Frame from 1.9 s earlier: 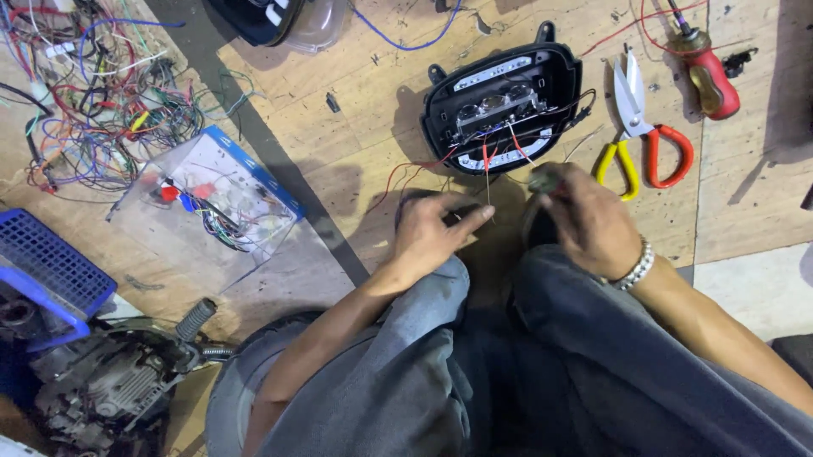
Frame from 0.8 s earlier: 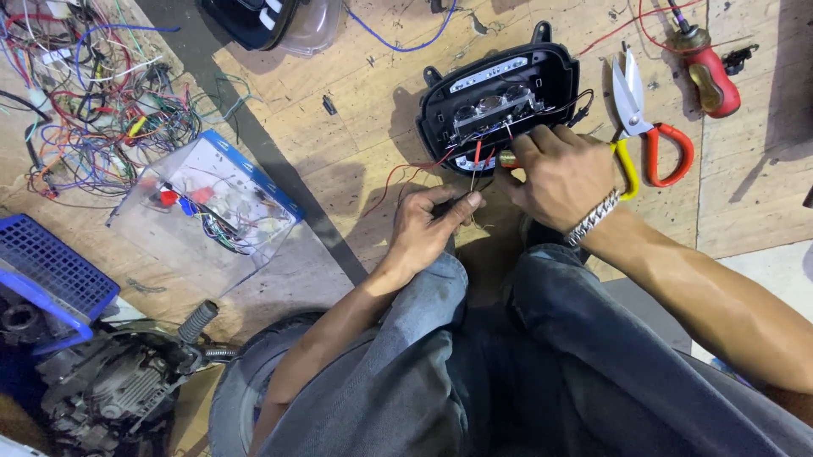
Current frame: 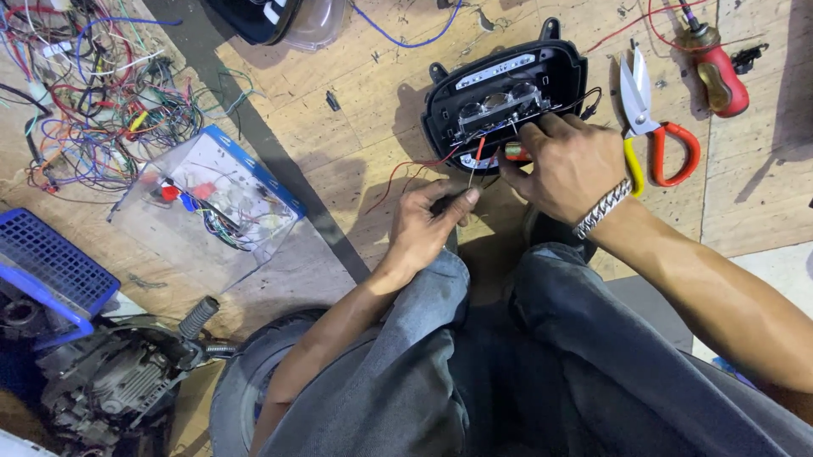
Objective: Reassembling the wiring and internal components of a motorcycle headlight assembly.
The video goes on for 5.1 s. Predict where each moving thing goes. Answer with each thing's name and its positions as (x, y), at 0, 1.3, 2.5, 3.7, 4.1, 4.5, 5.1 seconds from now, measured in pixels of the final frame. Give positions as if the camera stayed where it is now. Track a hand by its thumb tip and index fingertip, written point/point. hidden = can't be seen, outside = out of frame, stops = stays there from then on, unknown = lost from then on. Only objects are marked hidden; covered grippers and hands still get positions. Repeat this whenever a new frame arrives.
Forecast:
orange lighter: (517, 151) (508, 151) (513, 152) (520, 186) (622, 139) (609, 134) (609, 134)
left hand: (478, 193)/(475, 198) (465, 182)/(465, 188) (482, 197)/(472, 197) (475, 197)/(472, 194) (440, 218)/(428, 195) (467, 156)/(467, 138) (492, 154)/(496, 150)
right hand: (501, 167)/(531, 149) (495, 166)/(522, 151) (507, 169)/(524, 147) (507, 204)/(531, 180) (615, 145)/(628, 128) (553, 174)/(555, 160) (498, 176)/(493, 163)

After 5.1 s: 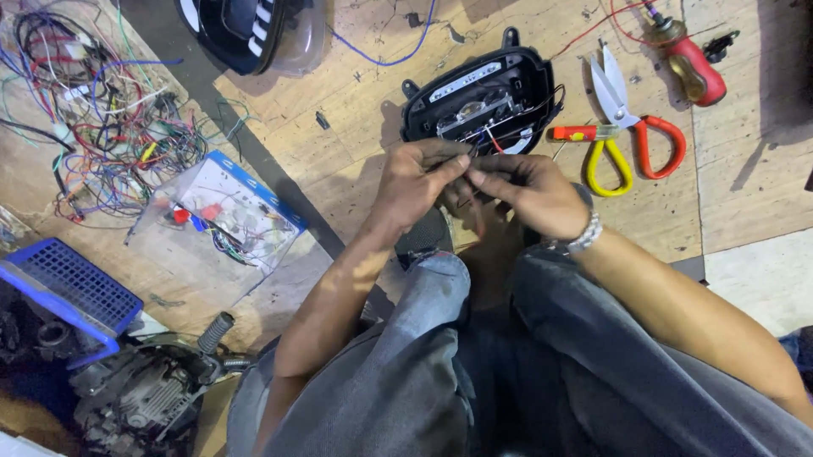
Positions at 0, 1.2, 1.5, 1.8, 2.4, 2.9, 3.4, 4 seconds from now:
left hand: (466, 158)/(472, 153) (479, 159)/(474, 158) (477, 159)/(478, 155) (477, 151)/(479, 152) (474, 158)/(479, 154) (478, 159)/(479, 156) (478, 162)/(481, 158) (483, 163)/(481, 160)
right hand: (475, 178)/(472, 166) (494, 183)/(493, 178) (493, 176)/(492, 172) (492, 177)/(491, 173) (491, 170)/(491, 164) (491, 170)/(497, 169) (490, 168)/(491, 167) (485, 172)/(495, 171)

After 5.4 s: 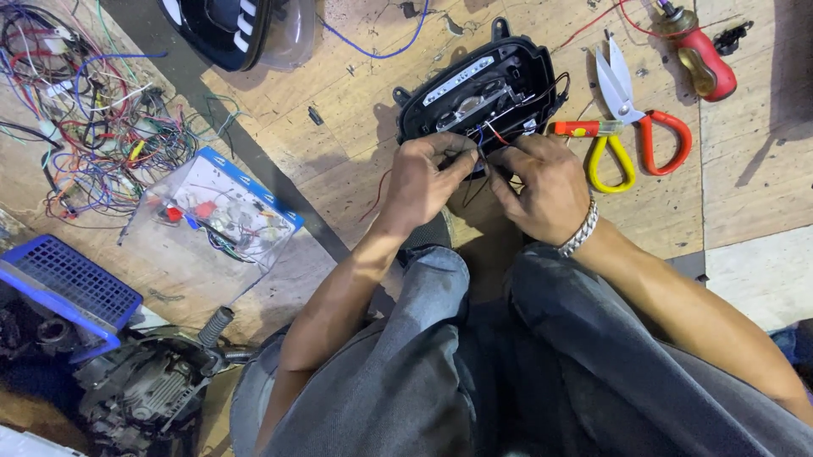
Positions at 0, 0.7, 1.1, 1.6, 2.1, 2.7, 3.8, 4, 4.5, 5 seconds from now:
left hand: (479, 150)/(478, 142) (487, 152)/(478, 145) (483, 152)/(479, 145) (471, 163)/(471, 143) (484, 144)/(483, 134) (486, 130)/(487, 107) (479, 150)/(484, 124) (482, 145)/(484, 128) (489, 136)/(493, 121) (482, 132)/(495, 102)
right hand: (489, 169)/(498, 166) (486, 172)/(497, 166) (485, 168)/(491, 162) (497, 148)/(499, 147) (501, 143)/(509, 138) (497, 144)/(506, 147) (504, 139)/(507, 135) (503, 140)/(504, 137) (498, 143)/(498, 148) (499, 144)/(503, 140)

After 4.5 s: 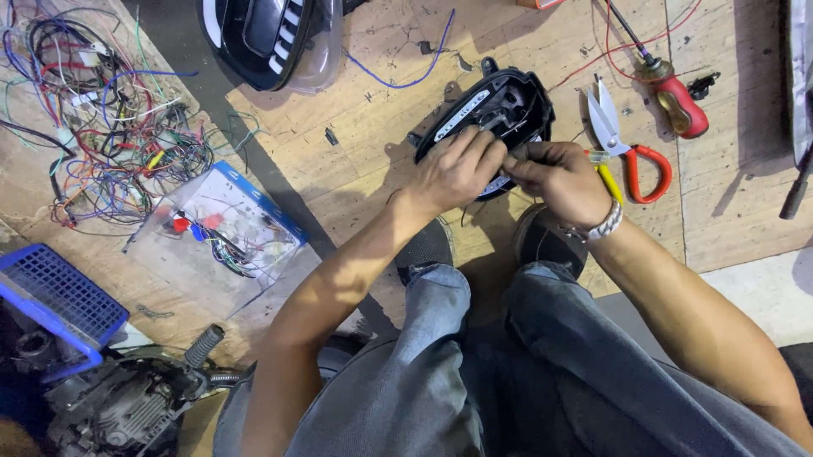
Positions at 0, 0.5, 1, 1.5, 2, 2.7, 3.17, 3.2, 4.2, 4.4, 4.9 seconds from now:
left hand: (496, 157)/(500, 144) (491, 153)/(504, 126) (479, 164)/(487, 140) (492, 157)/(495, 139) (487, 156)/(510, 133) (480, 188)/(489, 174) (488, 172)/(484, 159) (488, 171)/(484, 160) (470, 167)/(475, 151) (471, 165)/(473, 154) (480, 158)/(483, 152)
right hand: (505, 163)/(504, 167) (505, 164)/(508, 161) (507, 153)/(513, 157) (507, 158)/(512, 158) (500, 160)/(505, 159) (499, 171)/(502, 168) (504, 166)/(508, 162) (503, 166)/(508, 162) (489, 172)/(492, 150) (481, 180)/(491, 155) (505, 162)/(509, 158)

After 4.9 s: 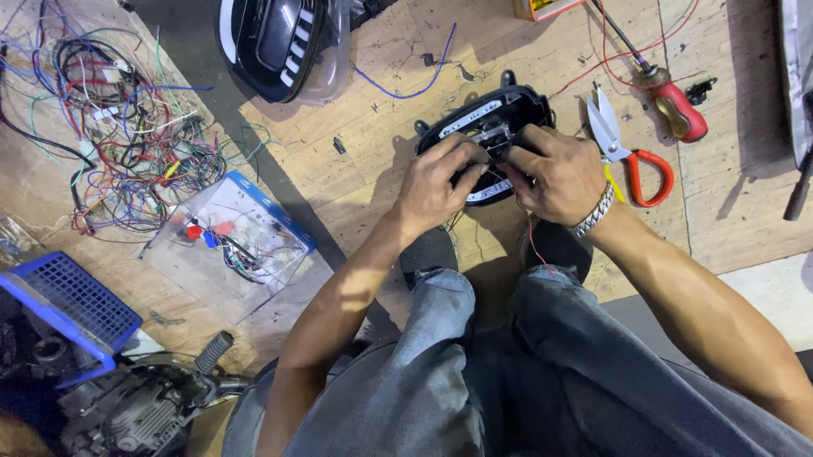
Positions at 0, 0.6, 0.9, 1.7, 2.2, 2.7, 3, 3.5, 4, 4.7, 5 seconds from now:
left hand: (483, 164)/(486, 157) (477, 182)/(476, 171) (482, 180)/(482, 168) (483, 167)/(483, 163) (486, 178)/(484, 152) (487, 175)/(489, 148) (492, 181)/(500, 156) (480, 167)/(481, 139) (484, 170)/(480, 153) (476, 207)/(494, 185) (474, 171)/(480, 155)
right hand: (508, 167)/(511, 163) (567, 126)/(576, 112) (510, 183)/(513, 178) (503, 183)/(500, 180) (502, 183)/(499, 177) (501, 183)/(499, 172) (497, 179)/(501, 173) (496, 195)/(498, 176) (505, 171)/(503, 165) (504, 176)/(505, 173) (502, 175)/(501, 167)

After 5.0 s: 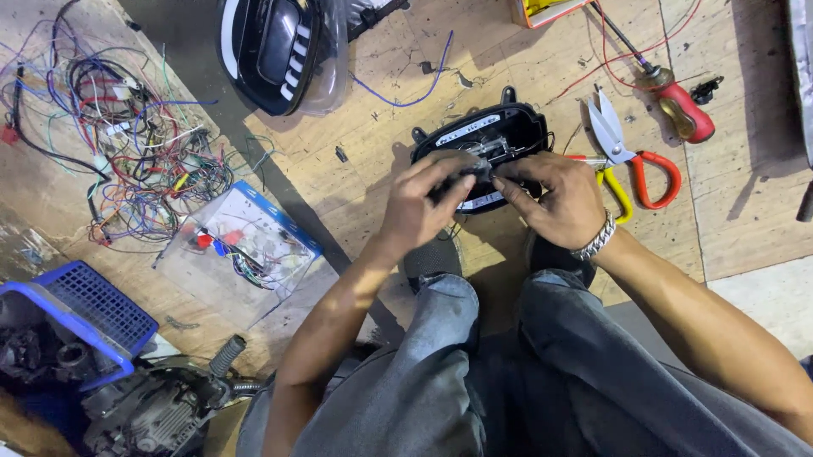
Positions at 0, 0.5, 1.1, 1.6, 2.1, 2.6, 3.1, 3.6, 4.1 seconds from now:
scrap of black electrical tape: hidden hidden hidden hidden (489, 166) (458, 149) (375, 138) (400, 143) (400, 143)
left hand: (471, 180)/(477, 165) (488, 208)/(495, 199) (484, 184)/(489, 173) (488, 187)/(486, 162) (485, 176)/(487, 145) (472, 159)/(450, 135) (387, 135)/(384, 138) (480, 187)/(488, 173) (479, 179)/(484, 180)
right hand: (500, 184)/(499, 175) (501, 184)/(501, 178) (495, 186)/(500, 179) (503, 177)/(507, 168) (496, 187)/(498, 179) (512, 183)/(512, 183) (508, 192)/(513, 191) (503, 192)/(503, 182) (498, 190)/(501, 179)

